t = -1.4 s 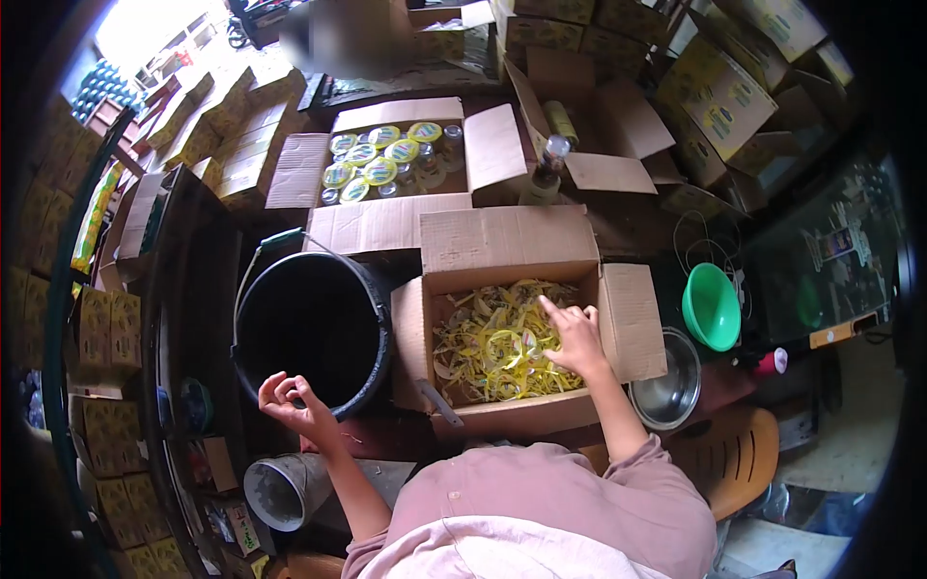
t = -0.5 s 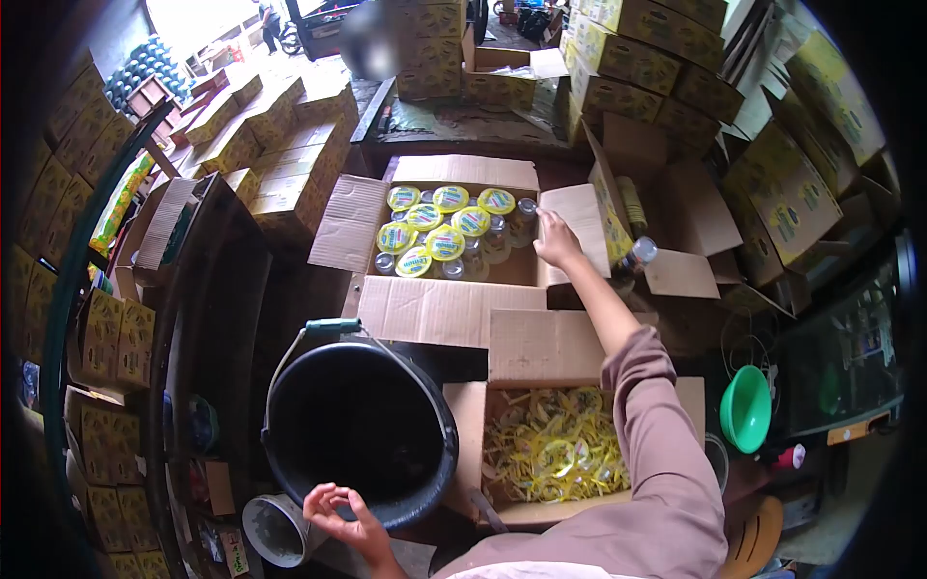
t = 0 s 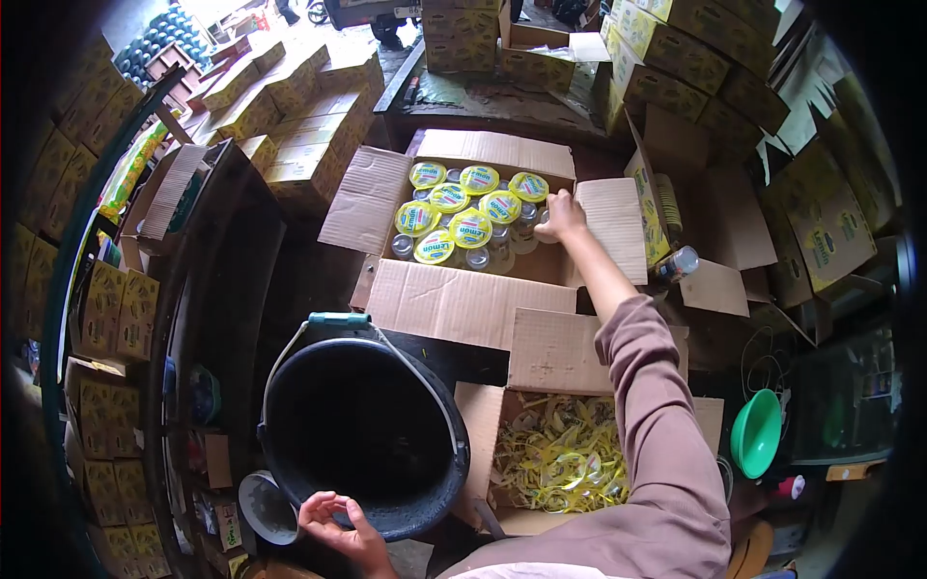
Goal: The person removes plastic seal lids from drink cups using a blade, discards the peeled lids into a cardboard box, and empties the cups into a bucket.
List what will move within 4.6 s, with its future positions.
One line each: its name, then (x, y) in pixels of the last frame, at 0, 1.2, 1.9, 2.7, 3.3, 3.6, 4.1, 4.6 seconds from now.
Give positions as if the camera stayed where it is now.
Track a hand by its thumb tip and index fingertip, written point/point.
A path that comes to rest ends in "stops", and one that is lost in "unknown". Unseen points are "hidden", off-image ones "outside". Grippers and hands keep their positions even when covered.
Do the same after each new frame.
clear plastic drink cup: (549, 214) (361, 574) (339, 496) (333, 497) (335, 500) (338, 499) (343, 497) (351, 510)
flat metal blade: (490, 520) hidden (517, 504) (318, 531) (313, 527) (320, 531) (364, 555) (332, 542)
yellow plastic seal lid: hidden (311, 570) (336, 501) (328, 503) (330, 506) (333, 504) (338, 503) (348, 515)
left hand: (347, 503)/(319, 496) (305, 578)/(332, 553) (373, 512)/(315, 487) (363, 517)/(306, 482) (362, 517)/(305, 487) (365, 514)/(307, 486) (369, 520)/(319, 481) (374, 541)/(345, 492)
right hand: (540, 229)/(551, 206) outside (511, 509)/(526, 491) (353, 535)/(329, 522) (344, 531)/(318, 518) (349, 533)/(321, 520) (403, 555)/(372, 547) (374, 538)/(329, 543)

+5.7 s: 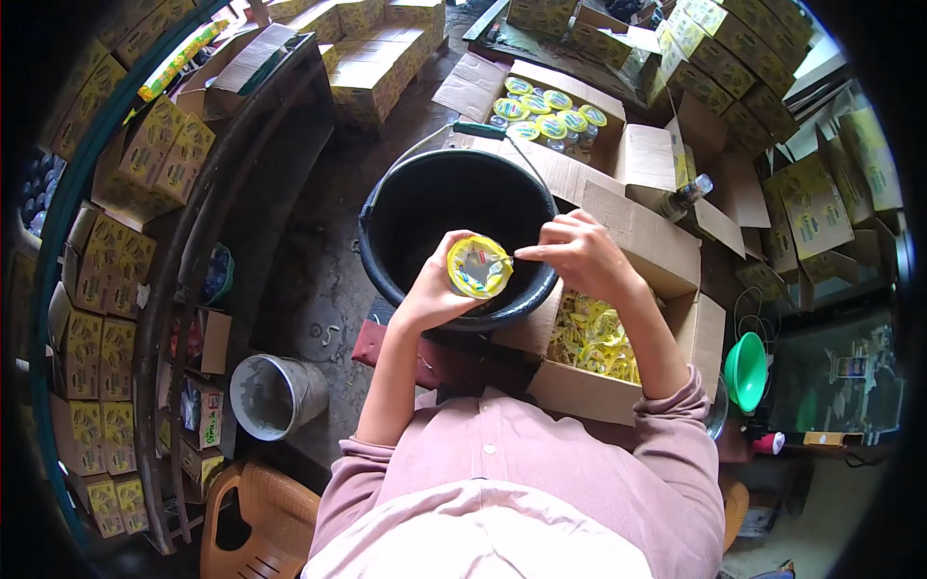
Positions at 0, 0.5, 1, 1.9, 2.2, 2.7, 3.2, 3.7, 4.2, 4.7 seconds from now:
clear plastic drink cup: (478, 269) (443, 273) (417, 260) (413, 272) (412, 272) (415, 272) (416, 272) (415, 258) (423, 258) (423, 260)
flat metal blade: (511, 259) (628, 341) (599, 350) hidden hidden (736, 406) (741, 407) (721, 411) (724, 410) (747, 405)
left hand: (496, 295)/(481, 238) (474, 281)/(476, 241) (459, 266)/(460, 253) (447, 273)/(446, 261) (446, 279)/(447, 262) (447, 277)/(451, 259) (448, 278)/(452, 257) (449, 266)/(450, 251) (453, 275)/(452, 254) (459, 270)/(447, 246)
right hand: (550, 260)/(525, 258) (631, 350)/(632, 335) (604, 362)/(610, 345) (679, 413)/(681, 414) (690, 406)/(690, 408) (726, 415)/(733, 409) (727, 420)/(740, 412) (719, 420)/(737, 409) (718, 418)/(735, 411) (747, 402)/(758, 403)

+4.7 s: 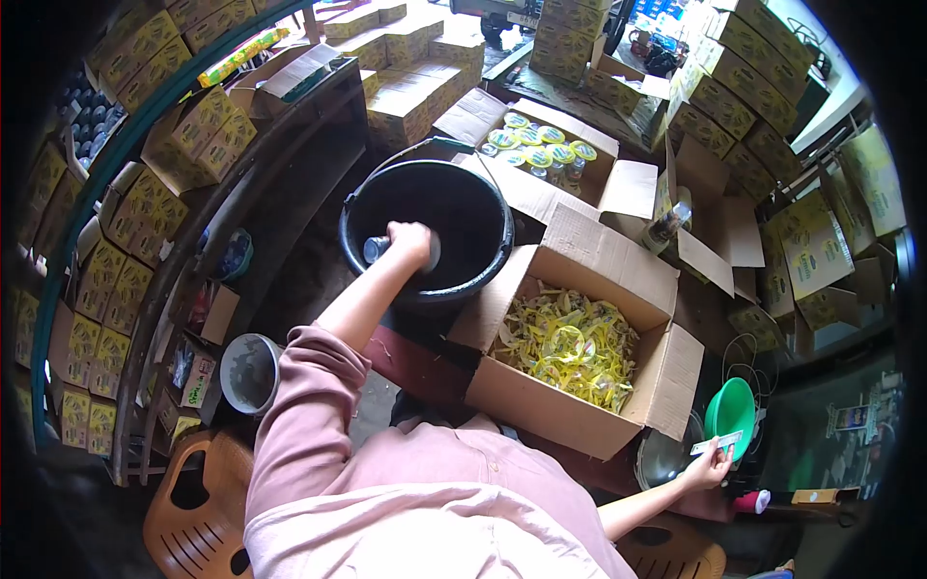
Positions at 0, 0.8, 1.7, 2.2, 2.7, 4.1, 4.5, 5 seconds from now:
clear plastic drink cup: (391, 249) (401, 249) (406, 248) (422, 272) (474, 232) (512, 313) (496, 309) (496, 319)
flat metal blade: (717, 441) (593, 359) (573, 318) (580, 323) (567, 294) (559, 299) (538, 290) (546, 269)
yellow plastic seal lid: hidden hidden hidden hidden (484, 225) (516, 310) (502, 305) (511, 307)
left hand: (420, 261)/(415, 241) (428, 267)/(419, 242) (421, 260)/(417, 242) (416, 292)/(409, 274) (485, 260)/(479, 221) (514, 343)/(518, 295) (494, 345)/(510, 306) (474, 349)/(520, 331)
right hand: (717, 438)/(730, 441) (587, 366)/(603, 346) (564, 329)/(579, 309) (572, 331)/(589, 311) (564, 310)/(574, 291) (558, 317)/(553, 295) (538, 309)/(538, 270) (536, 291)/(536, 265)

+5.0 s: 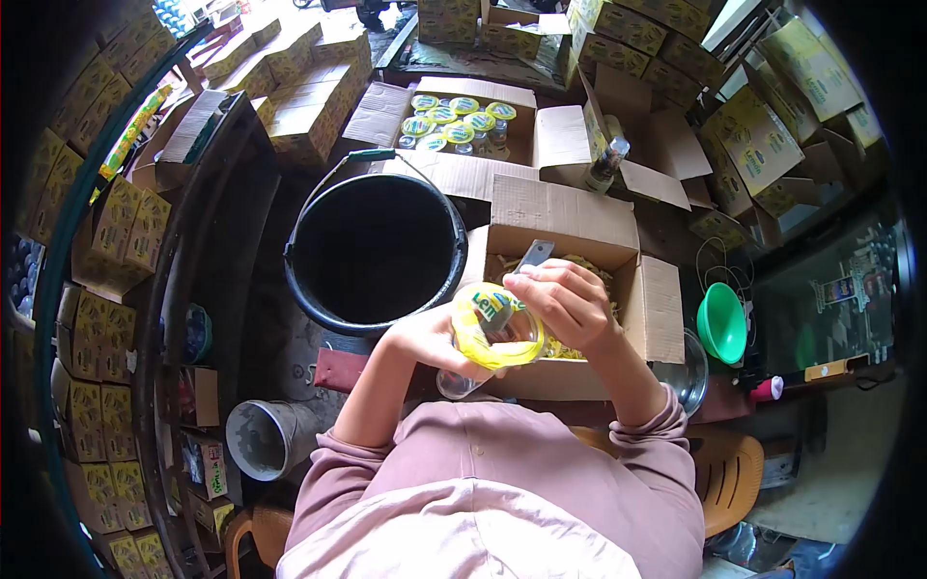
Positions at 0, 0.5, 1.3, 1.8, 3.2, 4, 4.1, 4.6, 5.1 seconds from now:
clear plastic drink cup: (487, 340) (500, 284) (509, 319) (497, 336) (506, 349) (510, 341) (508, 333) (494, 270) (443, 249)
flat metal blade: (521, 278) (554, 232) (550, 256) (559, 258) (557, 278) (560, 264) (584, 251) (581, 322) (523, 246)
yellow plastic seal lid: (497, 323) (509, 268) (520, 308) (527, 305) (522, 330) (537, 295) (579, 290) (551, 305) hidden
left hand: (477, 379)/(512, 341) (499, 309)/(507, 246) (512, 360)/(535, 321) (491, 347)/(537, 352) (499, 389)/(523, 377) (473, 342)/(538, 364) (469, 345)/(535, 357) (510, 317)/(514, 245) (483, 269)/(426, 209)
right hand: (517, 301)/(512, 281) (539, 268)/(532, 248) (535, 290)/(528, 258) (546, 296)/(540, 282) (542, 313)/(537, 302) (558, 268)/(563, 265) (586, 251)/(592, 250) (596, 322)/(590, 316) (524, 260)/(528, 241)

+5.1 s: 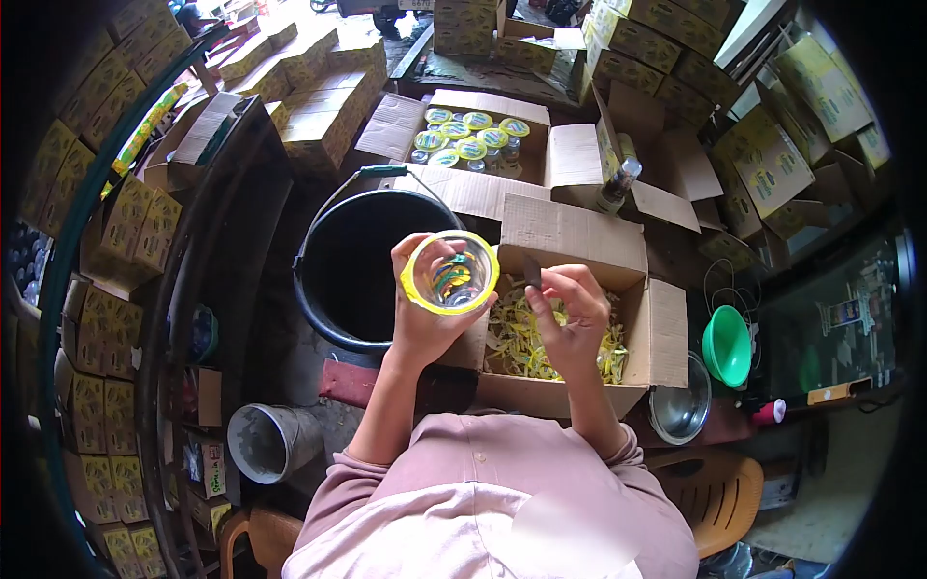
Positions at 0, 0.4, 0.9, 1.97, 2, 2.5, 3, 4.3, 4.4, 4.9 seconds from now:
clear plastic drink cup: (452, 276) (444, 276) (448, 279) (454, 289) (456, 290) (463, 301) (457, 298) (474, 318) (479, 325) (484, 323)
flat metal blade: (532, 276) (503, 280) (502, 280) (507, 272) (507, 272) (505, 265) (512, 284) (524, 291) (525, 291) (532, 290)
left hand: (491, 298)/(436, 236) (488, 309)/(434, 241) (492, 316)/(438, 248) (498, 328)/(445, 257) (497, 328)/(447, 258) (487, 349)/(463, 263) (455, 344)/(454, 249) (497, 362)/(488, 283) (497, 369)/(492, 289) (508, 370)/(499, 293)
right hand: (532, 290)/(536, 272) (502, 289)/(511, 276) (498, 290)/(506, 280) (506, 287)/(513, 274) (507, 286)/(514, 273) (509, 285)/(514, 267) (508, 300)/(519, 288) (524, 312)/(531, 302) (526, 313)/(535, 301) (528, 309)/(538, 295)

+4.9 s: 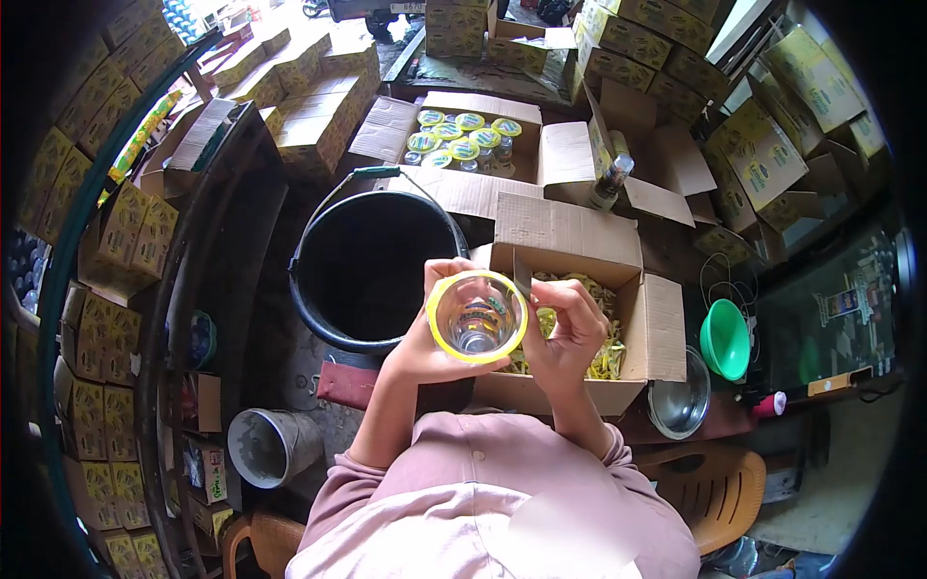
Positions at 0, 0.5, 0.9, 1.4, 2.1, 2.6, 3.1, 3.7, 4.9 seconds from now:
clear plastic drink cup: (477, 317) (471, 291) (478, 299) (491, 321) (467, 311) (473, 316) (480, 314) (493, 329) (504, 326)
flat metal blade: (523, 282) (522, 294) (532, 290) (536, 286) (582, 291) (565, 306) (532, 301) (531, 290) (550, 298)
left hand: (501, 363)/(490, 287) (507, 325)/(464, 253) (513, 333)/(476, 266) (511, 361)/(499, 285) (484, 346)/(471, 272) (510, 355)/(478, 279) (511, 351)/(491, 283) (507, 373)/(506, 297) (515, 368)/(511, 296)
right hand: (520, 302)/(529, 287) (523, 306)/(531, 297) (529, 308)/(539, 301) (533, 305)/(543, 295) (574, 301)/(589, 281) (557, 318)/(572, 297) (530, 315)/(537, 301) (534, 308)/(538, 290) (547, 319)/(554, 299)

